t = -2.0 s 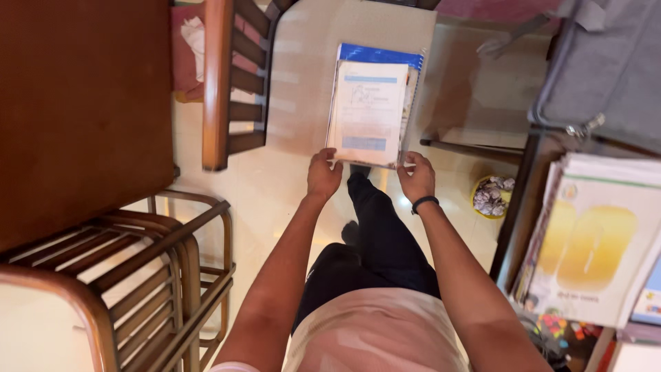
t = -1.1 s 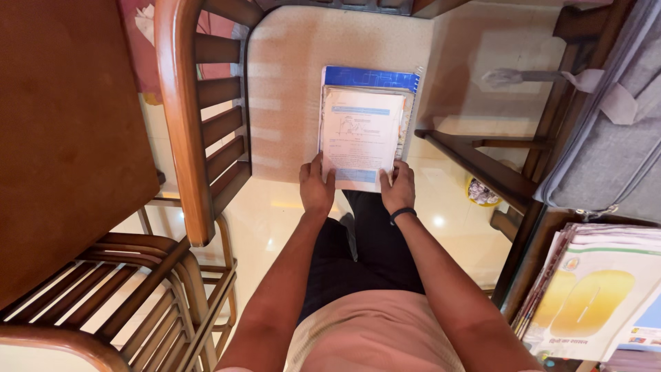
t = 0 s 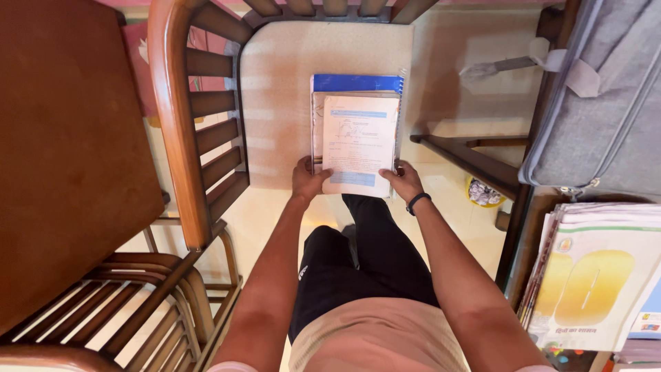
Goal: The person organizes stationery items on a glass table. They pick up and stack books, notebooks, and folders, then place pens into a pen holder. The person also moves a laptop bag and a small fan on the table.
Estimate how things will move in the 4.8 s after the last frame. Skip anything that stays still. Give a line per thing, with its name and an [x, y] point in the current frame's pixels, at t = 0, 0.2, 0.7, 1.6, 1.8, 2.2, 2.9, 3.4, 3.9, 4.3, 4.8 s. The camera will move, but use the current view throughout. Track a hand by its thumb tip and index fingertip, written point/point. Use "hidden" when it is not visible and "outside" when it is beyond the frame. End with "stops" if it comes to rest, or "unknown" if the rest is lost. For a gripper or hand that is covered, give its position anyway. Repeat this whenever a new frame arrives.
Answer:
worn book and blue spiral notebook stack: [356, 134] [352, 140] [354, 206] [606, 363] outside outside outside outside stops
stack of folded newspapers: [593, 279] [593, 279] [593, 279] [593, 279] [593, 279] [593, 279] [593, 279] [593, 279] [621, 222] [640, 272] [640, 272]
left hand: [330, 173]/[315, 160] [328, 177]/[318, 166] [321, 239]/[319, 219] outside/[503, 335] outside outside outside/[630, 214] outside [548, 263]/[516, 230] [550, 313]/[558, 297] [565, 355]/[577, 326]
right hand: [381, 171]/[390, 163] [380, 174]/[386, 170] [380, 233]/[393, 228] outside outside outside outside outside [614, 245]/[643, 215] outside outside

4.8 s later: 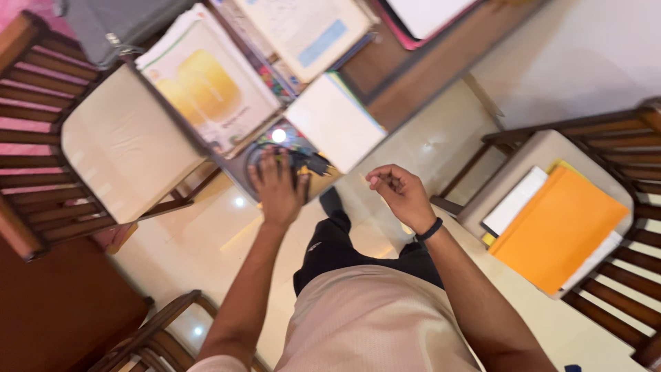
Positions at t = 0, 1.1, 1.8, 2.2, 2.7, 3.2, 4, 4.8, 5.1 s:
coiled black charger cable: [284, 167] hidden [309, 209] stops
orange folder: [559, 229] outside [591, 229] [545, 128] outside outside outside stops
left hand: [307, 173]/[282, 148] [645, 320]/[620, 300] [496, 264]/[485, 248] [453, 197]/[440, 182] [485, 49]/[463, 41] [478, 23]/[435, 13] [510, 116]/[503, 107] [579, 302]/[574, 293] [579, 300]/[568, 284]
right hand: [373, 180]/[370, 178] outside [540, 304]/[536, 285] [544, 213]/[547, 187] [585, 22]/outside outside [552, 83]/[550, 77] [619, 313]/[615, 307] [629, 357]/[621, 349]

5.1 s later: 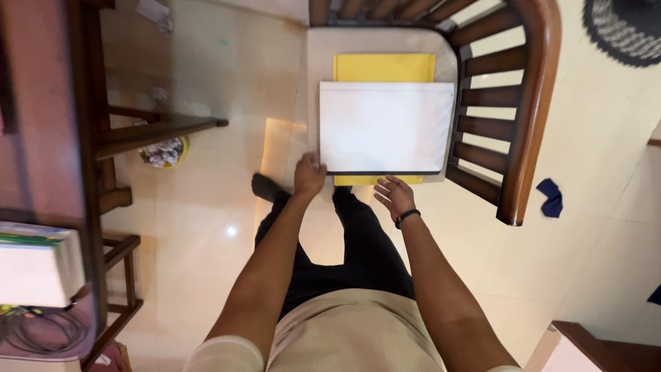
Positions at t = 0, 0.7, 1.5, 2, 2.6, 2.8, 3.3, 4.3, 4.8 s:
white folder with black edge: [385, 128] [380, 139] [168, 132] [7, 35] outside outside outside outside outside
left hand: [325, 164]/[315, 153] [336, 182]/[329, 181] [4, 233]/[11, 216] outside outside outside outside [108, 205]/[116, 187] [315, 162]/[315, 155]
right hand: [387, 184]/[386, 177] [381, 181]/[390, 174] [167, 212]/[169, 186] outside outside outside outside [144, 154]/[142, 150] [372, 150]/[369, 150]

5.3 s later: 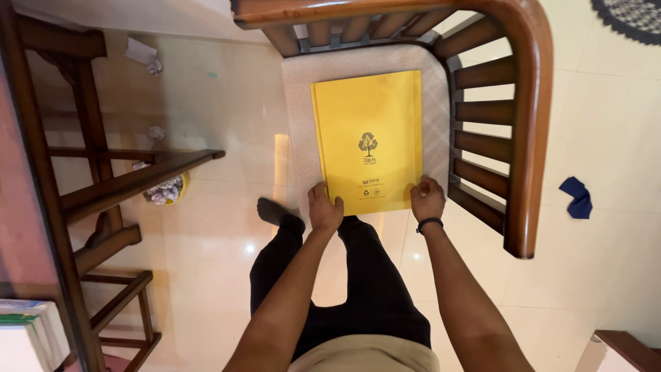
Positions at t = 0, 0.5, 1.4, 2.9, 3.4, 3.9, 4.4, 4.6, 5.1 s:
yellow folder with tree logo: [369, 143] [370, 161] [70, 167] outside outside outside stops
left hand: [339, 198]/[324, 182] [329, 212]/[322, 202] outside outside outside outside outside outside outside
right hand: [413, 187]/[423, 178] [403, 209]/[406, 199] [85, 283]/[63, 260] outside outside outside outside outside outside

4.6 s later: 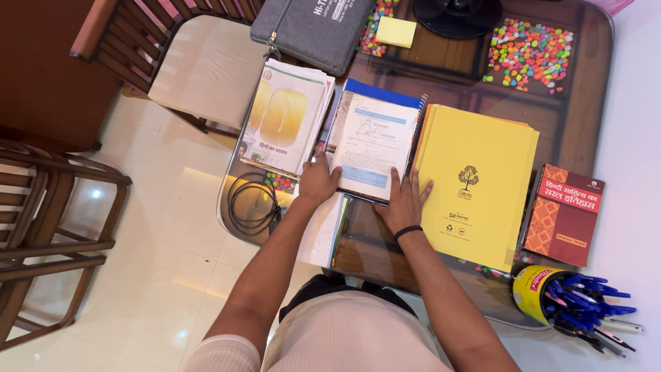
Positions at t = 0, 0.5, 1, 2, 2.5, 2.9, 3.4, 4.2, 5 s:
coiled black charger cable: [253, 206] [253, 206] [253, 206] [253, 206] [253, 206] [249, 203] [254, 203] [273, 201] [273, 201]
stack of small white notebooks: [324, 232] [324, 232] [318, 222] [370, 232] [372, 226] [372, 226] [372, 226] [365, 238] [370, 238]
left hand: [340, 170]/[322, 154] [305, 193]/[292, 178] [309, 212]/[293, 194] [364, 233]/[343, 209] [286, 218]/[274, 201] [236, 208]/[227, 197] [239, 215]/[234, 203] [342, 231]/[329, 212] [359, 235]/[345, 214]
right hand: [374, 204]/[397, 169] [353, 226]/[373, 200] [329, 239]/[340, 218] [370, 254]/[376, 234] [331, 249]/[344, 214] [264, 246]/[255, 217] [278, 235]/[266, 212] [385, 265]/[394, 249] [376, 271]/[383, 242]

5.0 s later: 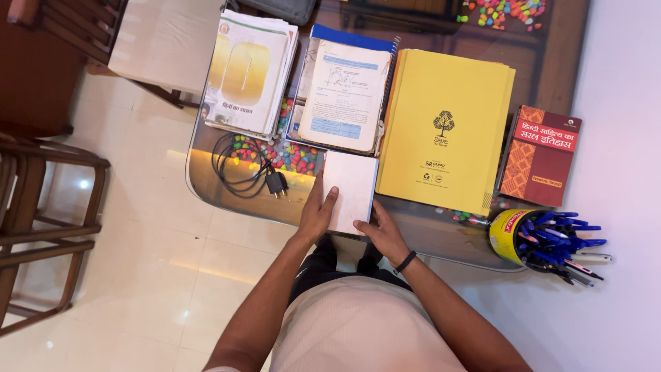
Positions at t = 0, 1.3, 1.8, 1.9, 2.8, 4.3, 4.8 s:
worn book and blue spiral notebook stack: [343, 91] [343, 91] [343, 91] [343, 91] [347, 95] [361, 23] [358, 29]
yellow folder with tree logo: [446, 131] [445, 114] [456, 68] [457, 64] [470, 49] [470, 49] [478, 48]
left hand: [335, 189]/[320, 171] [421, 197]/[414, 187] [436, 142]/[426, 135] [437, 138]/[427, 131] [314, 129]/[288, 120] [326, 58]/[311, 41] [424, 79]/[412, 62]
right hand: [355, 223]/[362, 195] [441, 191]/[434, 187] [451, 137]/[445, 135] [451, 132]/[445, 131] [376, 140]/[384, 133] [374, 80]/[387, 71] [497, 115]/[512, 114]

